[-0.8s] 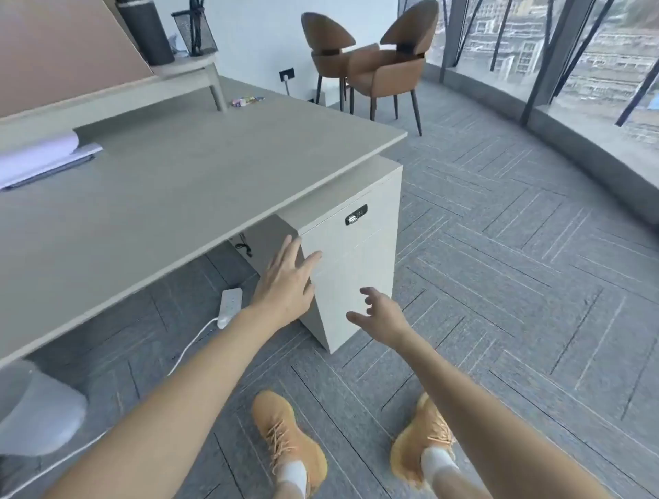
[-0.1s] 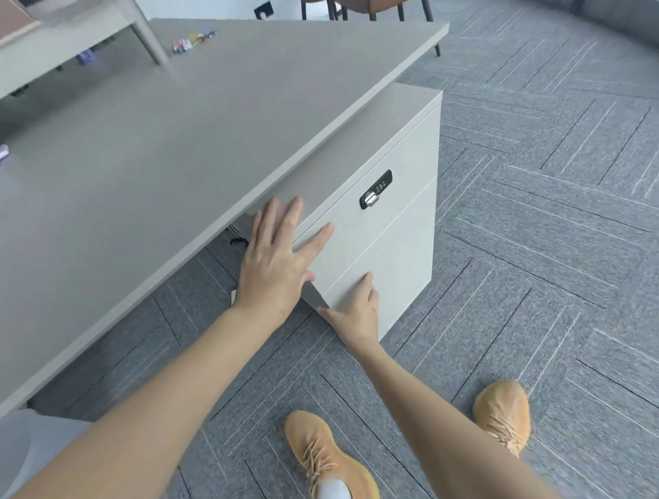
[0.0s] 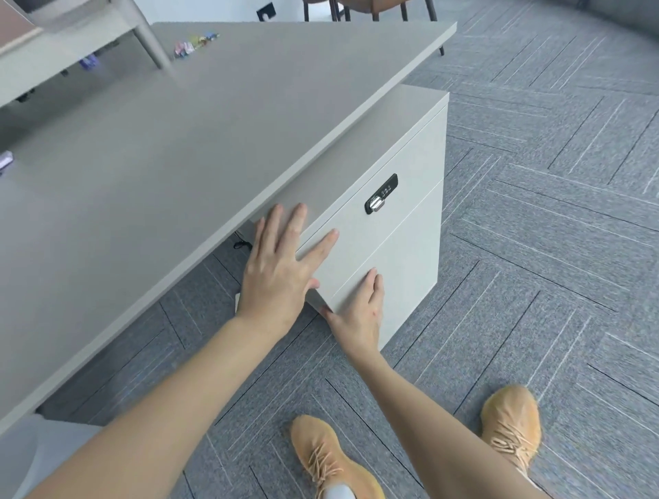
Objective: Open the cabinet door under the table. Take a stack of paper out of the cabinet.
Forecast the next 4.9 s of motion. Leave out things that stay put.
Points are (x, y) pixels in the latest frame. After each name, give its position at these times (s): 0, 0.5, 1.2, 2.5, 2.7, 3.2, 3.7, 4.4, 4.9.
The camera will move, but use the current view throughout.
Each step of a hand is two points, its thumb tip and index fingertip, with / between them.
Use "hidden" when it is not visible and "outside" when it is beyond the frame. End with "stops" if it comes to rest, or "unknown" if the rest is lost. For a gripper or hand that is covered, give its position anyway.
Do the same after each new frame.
light gray cabinet door: (391, 262) (411, 267) (488, 279) (522, 251) stops
stack of white paper: hidden hidden (364, 282) (364, 282) (364, 282) (358, 272) (355, 274) (391, 303) (394, 303)
left hand: (310, 282)/(326, 230) (309, 286)/(327, 232) (328, 290)/(330, 237) (387, 304)/(372, 295) (381, 302)/(367, 299) (369, 306)/(354, 313) (362, 309)/(354, 322) (396, 338)/(392, 350) (391, 324)/(395, 324)
right hand: (319, 308)/(375, 272) (362, 334)/(402, 278) (578, 319)/(558, 272) (436, 296)/(441, 281) (417, 290)/(423, 278) (394, 289)/(401, 283) (389, 278)/(396, 276) (433, 308)/(435, 308) (410, 296)/(419, 308)

